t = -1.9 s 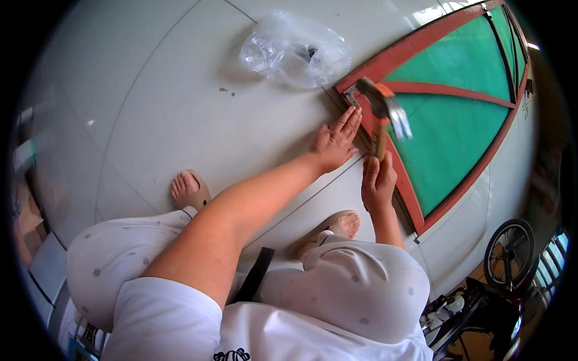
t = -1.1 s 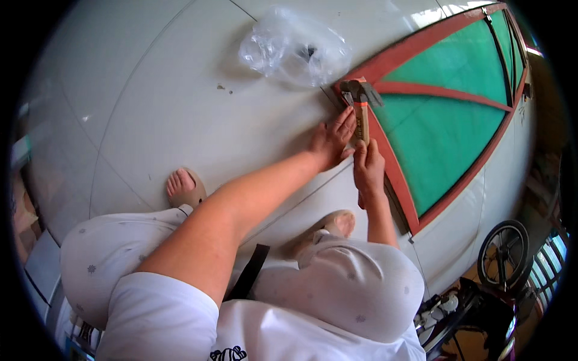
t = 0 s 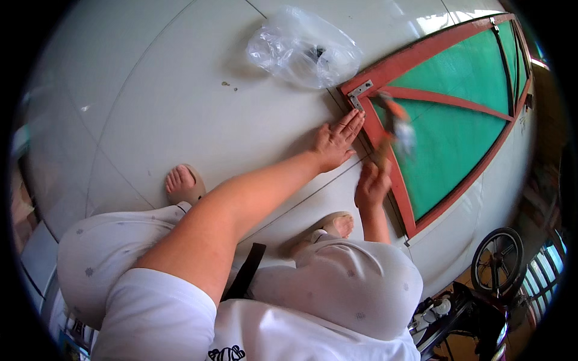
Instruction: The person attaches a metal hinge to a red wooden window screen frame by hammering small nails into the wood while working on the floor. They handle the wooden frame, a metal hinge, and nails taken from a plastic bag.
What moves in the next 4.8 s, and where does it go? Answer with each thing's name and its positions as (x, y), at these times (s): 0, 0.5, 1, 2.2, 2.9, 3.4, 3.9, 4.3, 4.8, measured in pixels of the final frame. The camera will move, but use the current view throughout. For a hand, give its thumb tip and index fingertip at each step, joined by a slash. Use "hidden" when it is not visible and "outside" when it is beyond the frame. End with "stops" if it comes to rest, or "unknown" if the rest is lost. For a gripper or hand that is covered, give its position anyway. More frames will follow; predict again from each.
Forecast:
claw hammer with wooden and red handle: (386, 144) (375, 134) (394, 157) (380, 168) (363, 167) stops
small metal nail: hidden hidden hidden (323, 61) (365, 112) (365, 116) (364, 116) (363, 114) (359, 114)
left hand: (354, 152)/(361, 119) (352, 151)/(360, 121) (345, 108)/(351, 93) (319, 65)/(316, 60) (358, 112)/(364, 110) (357, 115)/(364, 112) (356, 117)/(361, 114) (356, 117)/(358, 114) (355, 117)/(356, 114)
right hand: (367, 153)/(367, 155) (364, 155)/(364, 150) (389, 169)/(375, 170) (376, 180)/(363, 178) (362, 177)/(349, 180) (362, 177)/(350, 180) (362, 177)/(350, 179) (363, 178)/(354, 177) (358, 177)/(357, 173)

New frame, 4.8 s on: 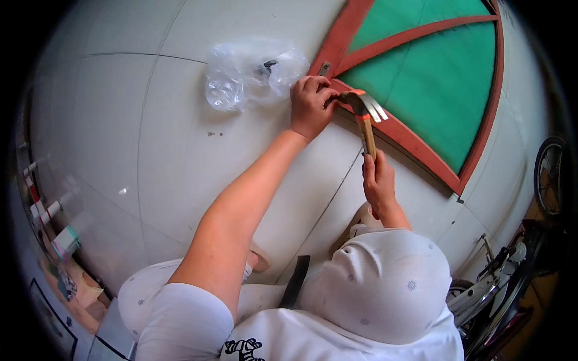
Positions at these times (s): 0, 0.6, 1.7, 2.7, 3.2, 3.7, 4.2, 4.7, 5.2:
claw hammer with wooden and red handle: (368, 142) (375, 143) (388, 141) (407, 116) (366, 142) (378, 154) (331, 143) (355, 161) (347, 153)
left hand: (336, 102)/(335, 98) (327, 93)/(302, 75) (332, 91)/(300, 73) (322, 95)/(296, 77) (322, 95)/(297, 76) (322, 95)/(298, 76) (323, 99)/(299, 77) (328, 84)/(305, 86) (323, 88)/(302, 82)
right hand: (367, 159)/(367, 154) (373, 160)/(371, 162) (373, 157)/(373, 152) (412, 125)/(401, 140) (361, 155)/(348, 159) (353, 163)/(344, 167) (334, 157)/(331, 163) (346, 171)/(336, 176) (337, 165)/(332, 170)

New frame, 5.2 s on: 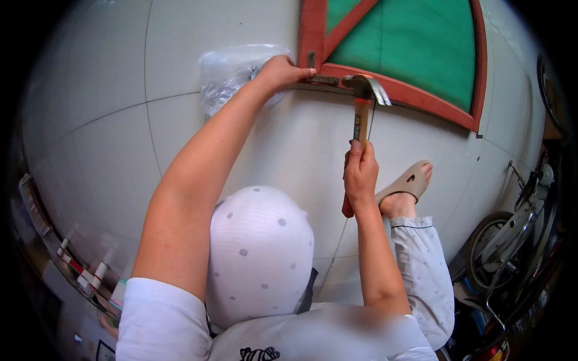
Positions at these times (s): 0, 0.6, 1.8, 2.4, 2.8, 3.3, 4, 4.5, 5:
claw hammer with wooden and red handle: (360, 129) (354, 129) (368, 123) (373, 124) (360, 125) (455, 131) (388, 120) (380, 111) (379, 114)
clear plastic bag of nails: (239, 76) (239, 76) (239, 76) (239, 76) (239, 76) (239, 76) (220, 61) (223, 69) (223, 69)
left hand: (314, 73)/(292, 73) (316, 73)/(293, 73) (317, 72)/(295, 73) (320, 71)/(296, 74) (317, 70)/(293, 71) (330, 84)/(292, 62) (277, 78)/(270, 61) (316, 80)/(294, 86) (320, 82)/(295, 87)
right hand: (355, 144)/(352, 148) (352, 139)/(353, 143) (353, 133)/(356, 137) (356, 135)/(358, 136) (356, 134)/(359, 142) (456, 147)/(450, 156) (390, 141)/(390, 139) (377, 128)/(379, 128) (380, 133)/(382, 131)

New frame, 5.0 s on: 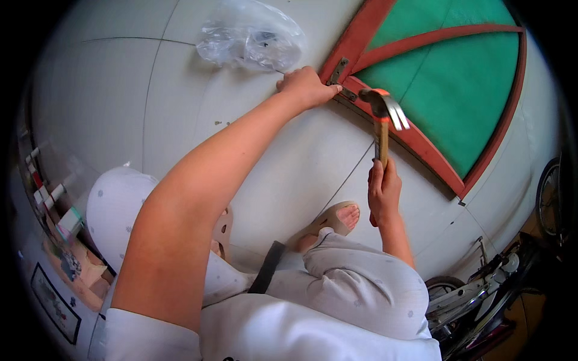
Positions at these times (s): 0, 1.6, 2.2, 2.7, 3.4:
claw hammer with wooden and red handle: (381, 146) (375, 152) (388, 175) (383, 179) (391, 227)
red wooden frame with green screen: (447, 34) (447, 34) (447, 34) (479, 47) (508, 54)
left hand: (340, 90)/(313, 84) (341, 92)/(316, 83) (348, 90)/(346, 90) (347, 94)/(349, 90) (344, 93)/(345, 94)
right hand: (375, 164)/(377, 163) (368, 169)/(369, 173) (384, 184)/(371, 189) (379, 186)/(368, 191) (382, 232)/(378, 236)

